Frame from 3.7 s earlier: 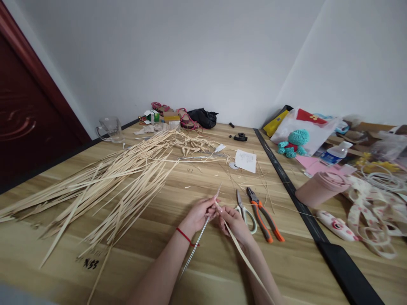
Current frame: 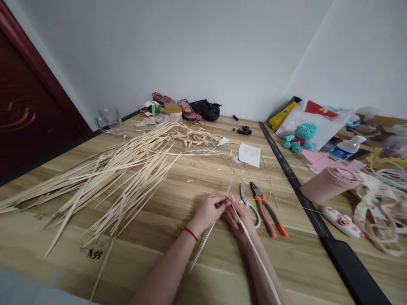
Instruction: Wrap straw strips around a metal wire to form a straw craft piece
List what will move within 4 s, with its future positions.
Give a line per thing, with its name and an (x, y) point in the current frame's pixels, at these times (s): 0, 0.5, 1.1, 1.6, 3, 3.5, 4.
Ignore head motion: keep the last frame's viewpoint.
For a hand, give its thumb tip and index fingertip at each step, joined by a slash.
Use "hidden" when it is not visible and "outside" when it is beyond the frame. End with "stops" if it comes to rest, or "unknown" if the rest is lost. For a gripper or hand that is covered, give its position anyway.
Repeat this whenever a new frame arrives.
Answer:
thin metal wire: (209, 234) (206, 232) (210, 232) (211, 234) (208, 223) (209, 223) (215, 223)
flat straw strip: (254, 248) (234, 157) (217, 179) (212, 179) (199, 173) (199, 173) (213, 177)
left hand: (229, 204)/(233, 201) (223, 195)/(224, 196) (226, 197)/(228, 203) unknown
right hand: (234, 197)/(228, 205) (225, 198)/(221, 202) (222, 203)/(220, 205) (221, 207)/(220, 208) unknown

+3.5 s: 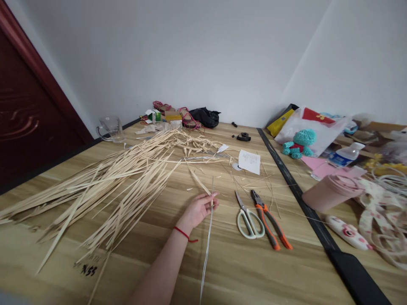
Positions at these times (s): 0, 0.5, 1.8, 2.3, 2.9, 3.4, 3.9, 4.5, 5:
thin metal wire: (209, 235) (215, 235) (225, 254) (215, 243) (221, 246) (228, 252) (231, 254) (231, 253) (227, 249)
flat straw strip: (199, 182) (213, 186) (269, 200) (265, 207) (249, 187) (250, 190) (249, 194) (259, 215) (252, 203)
left hand: (215, 197)/(217, 195) (226, 206)/(227, 209) (239, 223)/(242, 230) (226, 205)/(229, 212) (238, 217)/(235, 204) (246, 229)/(242, 209) (250, 235)/(248, 218) (247, 232)/(243, 210) (242, 216)/(247, 229)

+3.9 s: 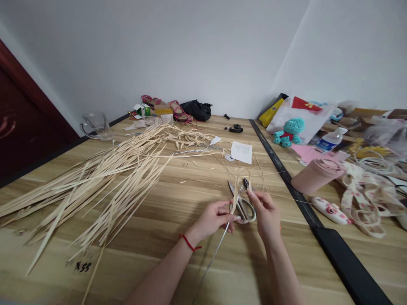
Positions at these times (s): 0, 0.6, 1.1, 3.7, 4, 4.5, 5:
thin metal wire: (222, 239) (222, 238) (218, 235) (210, 204) (219, 206) (232, 214) (244, 210)
flat straw strip: (238, 182) (249, 201) (241, 190) (221, 171) (234, 161) (250, 165) (257, 187)
left hand: (240, 219)/(238, 204) (237, 217)/(234, 198) (232, 203)/(237, 215) (220, 179)/(226, 188) (240, 173)/(248, 187) (253, 180)/(253, 203) (235, 196)/(222, 214)
right hand: (250, 194)/(250, 193) (254, 194)/(253, 196) (234, 200)/(240, 209) (277, 197)/(281, 178) (258, 161)/(263, 142) (267, 155)/(262, 148) (295, 151)/(280, 148)

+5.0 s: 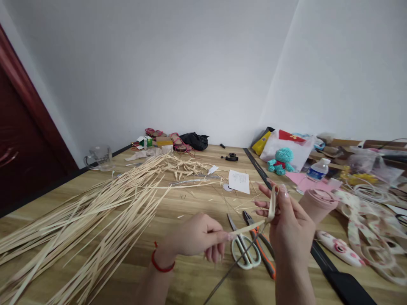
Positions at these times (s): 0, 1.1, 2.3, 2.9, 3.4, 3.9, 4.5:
thin metal wire: (245, 252) (229, 252) (226, 247) (238, 232) (236, 227) (229, 235) (222, 239)
flat straw strip: (254, 225) (212, 232) (216, 219) (239, 213) (235, 211) (236, 215) (226, 211)
left hand: (234, 236)/(223, 258) (238, 216)/(241, 225) (203, 198)/(186, 176) (241, 221)/(242, 218) (236, 215)/(243, 207) (231, 212)/(232, 227) (221, 205)/(216, 222)
right hand: (281, 190)/(271, 184) (258, 193)/(250, 202) (262, 192)/(252, 194) (256, 196)/(247, 196) (253, 193)/(244, 196) (256, 191)/(246, 201) (255, 190)/(245, 203)

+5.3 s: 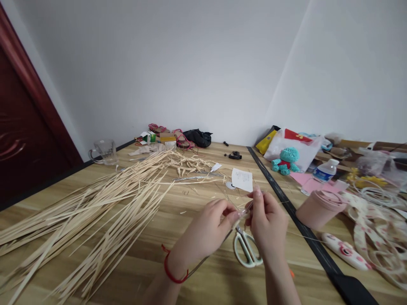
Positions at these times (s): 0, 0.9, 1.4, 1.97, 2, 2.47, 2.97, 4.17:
thin metal wire: (229, 233) (227, 239) (227, 243) (219, 243) (219, 244) (221, 262) (219, 272) (228, 279)
flat straw strip: (242, 213) (237, 216) (230, 216) (231, 202) (230, 201) (215, 229) (211, 240) (215, 238)
left hand: (239, 214)/(239, 219) (232, 215)/(233, 216) (242, 221)/(242, 232) (236, 204)/(237, 216) (234, 201)/(237, 213) (227, 222)/(224, 236) (215, 239)/(213, 252) (215, 238)/(212, 255)
right hand: (255, 190)/(248, 199) (265, 190)/(254, 195) (259, 188)/(250, 196) (252, 188)/(240, 195) (251, 188)/(239, 194) (222, 218)/(218, 219) (222, 227)/(219, 232) (227, 225)/(221, 224)

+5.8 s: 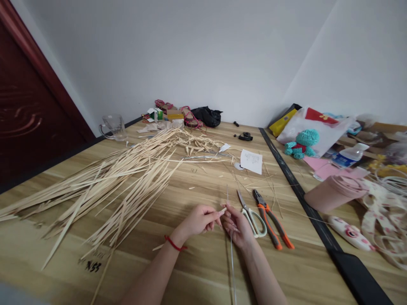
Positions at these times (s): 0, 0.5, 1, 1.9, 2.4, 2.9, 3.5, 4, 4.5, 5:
flat straw strip: (219, 213) (222, 212) (222, 212) (222, 212) (224, 213) (226, 213) (224, 213) (210, 236) (212, 240) (212, 241)
left hand: (223, 212)/(220, 227) (223, 216)/(221, 229) (222, 214)/(220, 228) (222, 214)/(220, 227) (226, 216)/(220, 231) (227, 217)/(221, 233) (226, 217)/(220, 233) (227, 214)/(224, 227) (230, 217)/(226, 232) (232, 224)/(226, 234)
right hand: (227, 205)/(225, 206) (234, 201)/(228, 205) (233, 203)/(230, 203) (234, 203)/(231, 203) (233, 202)/(230, 202) (236, 202)/(234, 205) (236, 201)/(231, 202) (227, 205)/(221, 207) (230, 206)/(224, 209) (226, 207)/(229, 216)

